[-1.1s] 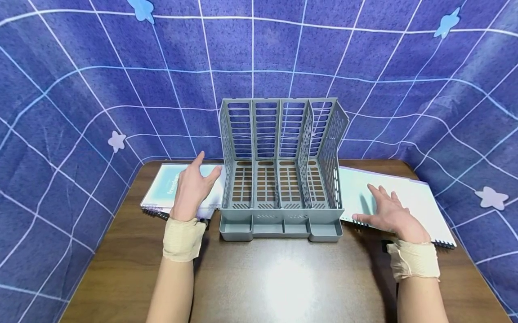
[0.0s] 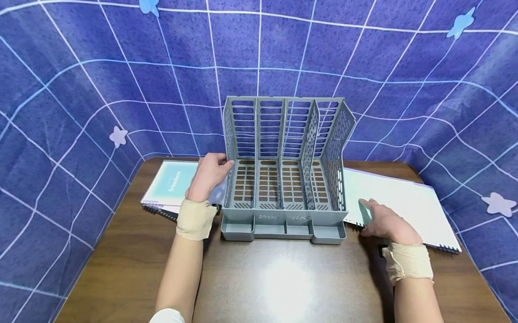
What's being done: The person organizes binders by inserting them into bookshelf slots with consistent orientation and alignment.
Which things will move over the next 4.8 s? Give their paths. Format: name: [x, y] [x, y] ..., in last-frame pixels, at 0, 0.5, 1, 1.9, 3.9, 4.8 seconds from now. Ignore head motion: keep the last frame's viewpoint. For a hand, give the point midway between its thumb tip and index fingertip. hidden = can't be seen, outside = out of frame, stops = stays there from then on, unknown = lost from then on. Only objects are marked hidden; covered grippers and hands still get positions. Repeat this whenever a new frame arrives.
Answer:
green ring binder notebook: [398, 204] [397, 202] [400, 200] [403, 158] [438, 137] [398, 137]
right hand: [357, 217] [359, 216] [361, 219] [417, 177] [492, 174] [425, 163]

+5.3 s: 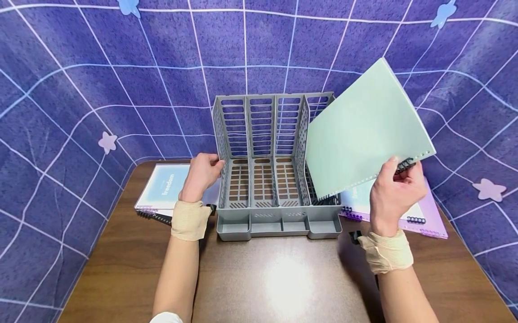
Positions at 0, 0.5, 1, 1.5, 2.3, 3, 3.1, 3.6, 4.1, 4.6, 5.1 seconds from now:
green ring binder notebook: [367, 134] [352, 142] [347, 145] [345, 146] stops
right hand: [387, 159] [370, 163] [363, 164] [362, 165] [357, 161] [357, 153] [360, 152] [415, 149] [440, 155] [395, 172] [357, 194]

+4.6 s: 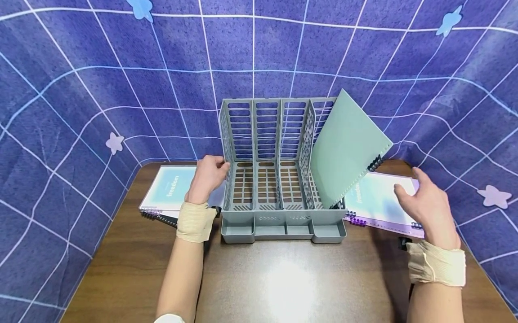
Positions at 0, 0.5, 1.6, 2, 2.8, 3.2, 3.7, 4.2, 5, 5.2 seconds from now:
right hand: [400, 176] [361, 198] [347, 206] [346, 205] [342, 205] [341, 205] [343, 212] [345, 210] [342, 198] [341, 201]

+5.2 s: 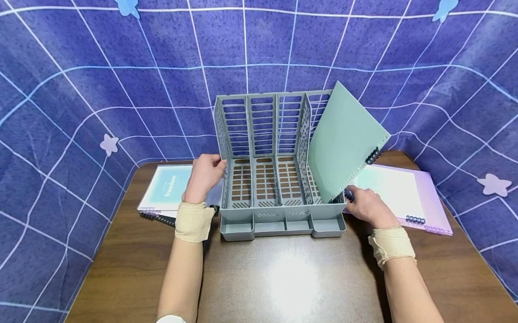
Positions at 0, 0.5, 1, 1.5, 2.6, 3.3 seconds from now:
translucent blue ring binder notebook: [384, 188] [385, 189] [385, 188] [384, 190] [396, 187] [391, 154]
right hand: [340, 195] [341, 197] [342, 194] [343, 197] [363, 188] [394, 174]

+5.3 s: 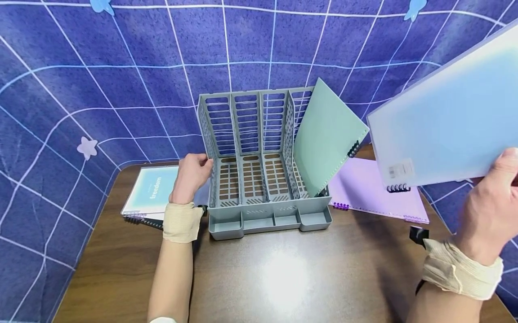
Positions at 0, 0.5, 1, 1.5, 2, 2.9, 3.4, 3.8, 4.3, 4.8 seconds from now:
translucent blue ring binder notebook: [453, 121] [462, 93] [442, 86] [391, 97] [342, 121] [321, 147] stops
right hand: [496, 143] outside [491, 112] [405, 120] [356, 142] [327, 162] [326, 163] [325, 166] [334, 169] [358, 169]

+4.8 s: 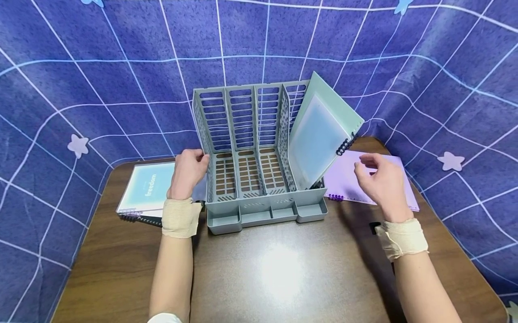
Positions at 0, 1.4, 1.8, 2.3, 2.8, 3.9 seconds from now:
purple ring binder notebook: [350, 178] [350, 178] [350, 178] [369, 176] [370, 176] [381, 159]
right hand: [353, 161] [326, 187] [326, 191] [329, 194] [332, 192] [366, 163]

